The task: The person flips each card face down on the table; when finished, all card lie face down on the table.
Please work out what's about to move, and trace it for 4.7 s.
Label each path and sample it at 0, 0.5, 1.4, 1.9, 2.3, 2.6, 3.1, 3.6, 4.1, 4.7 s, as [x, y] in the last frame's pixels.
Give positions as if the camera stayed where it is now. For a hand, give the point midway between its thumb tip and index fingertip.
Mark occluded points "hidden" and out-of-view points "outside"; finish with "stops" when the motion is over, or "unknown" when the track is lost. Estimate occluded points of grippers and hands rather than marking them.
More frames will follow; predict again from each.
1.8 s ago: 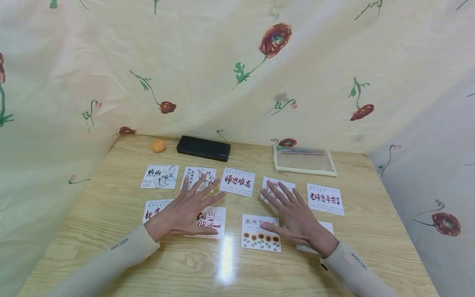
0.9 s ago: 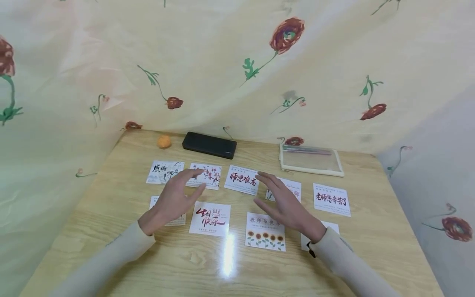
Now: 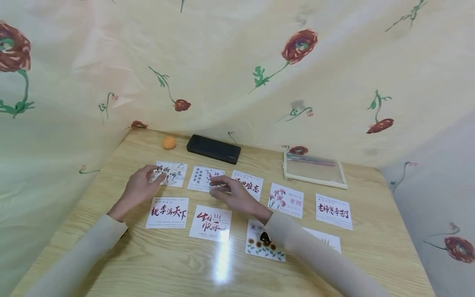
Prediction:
white card with black calligraphy: [169, 174] [169, 174] [170, 173] [169, 173] [168, 170] [171, 169] [171, 170] [172, 164] [170, 168] [170, 173]
left hand: [169, 170] [164, 167] [163, 169] [166, 170] [174, 169] [180, 170] [179, 165] [166, 158] [160, 166] [161, 172]
right hand: [217, 186] [198, 174] [192, 170] [191, 169] [193, 167] [188, 166] [183, 165] [190, 165] [195, 167] [193, 171]

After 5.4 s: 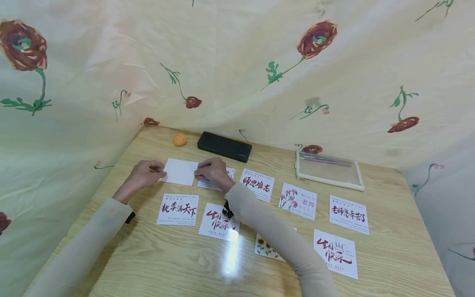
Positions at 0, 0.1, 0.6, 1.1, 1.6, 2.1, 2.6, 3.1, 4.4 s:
white card with red blossoms: [230, 175] [230, 175] [230, 175] [230, 175] [230, 175] [230, 175] [221, 184] [220, 183] [215, 180]
left hand: [172, 170] [173, 169] [180, 164] [198, 166] [207, 170] [210, 172] stops
right hand: [203, 170] [204, 168] [220, 163] [237, 164] [243, 170] [244, 174] [243, 175] stops

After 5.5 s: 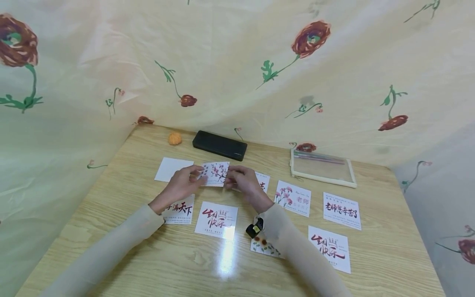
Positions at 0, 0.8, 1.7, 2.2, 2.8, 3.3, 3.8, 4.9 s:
left hand: [213, 173] [224, 167] [207, 164] [206, 173] [206, 175] [206, 174] [219, 174] [244, 181]
right hand: [235, 170] [227, 171] [236, 172] [236, 173] [235, 174] [238, 173] [247, 173] [275, 181]

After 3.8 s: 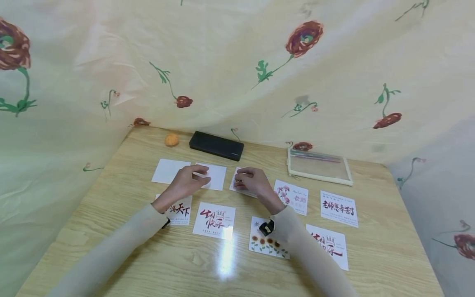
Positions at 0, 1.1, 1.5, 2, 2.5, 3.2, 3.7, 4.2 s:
white card with red calligraphy 师恩难忘: [243, 182] [243, 182] [243, 182] [252, 184] stops
left hand: [216, 174] [241, 181] [243, 180] [243, 181] [244, 181] [245, 182] [247, 182] [249, 183]
right hand: [244, 173] [271, 180] [275, 183] [277, 186] [276, 187] [275, 186] [276, 183] [278, 180]

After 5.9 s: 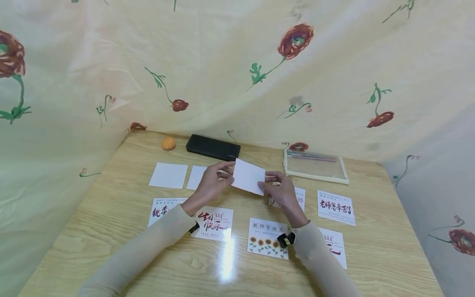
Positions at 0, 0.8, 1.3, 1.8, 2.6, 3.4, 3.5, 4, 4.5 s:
white card with red calligraphy 师恩难忘: [249, 177] [245, 183] stops
left hand: [242, 171] [239, 183] [234, 190] [239, 188] [270, 185] [283, 191] [284, 191] stops
right hand: [269, 179] [268, 180] [268, 180] [269, 180] [296, 185] [316, 195] stops

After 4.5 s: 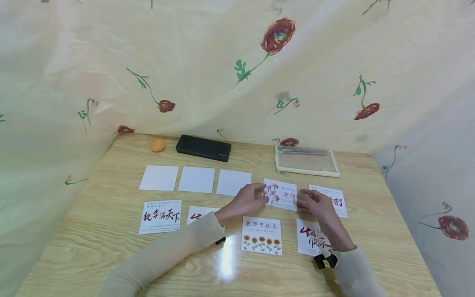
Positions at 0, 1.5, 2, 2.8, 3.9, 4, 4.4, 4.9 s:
left hand: [275, 192] [287, 188] [277, 178] [266, 190] [267, 188] [266, 188] [272, 188] [293, 191]
right hand: [308, 193] [290, 188] [295, 187] [298, 187] [297, 185] [297, 185] [298, 186] [314, 189]

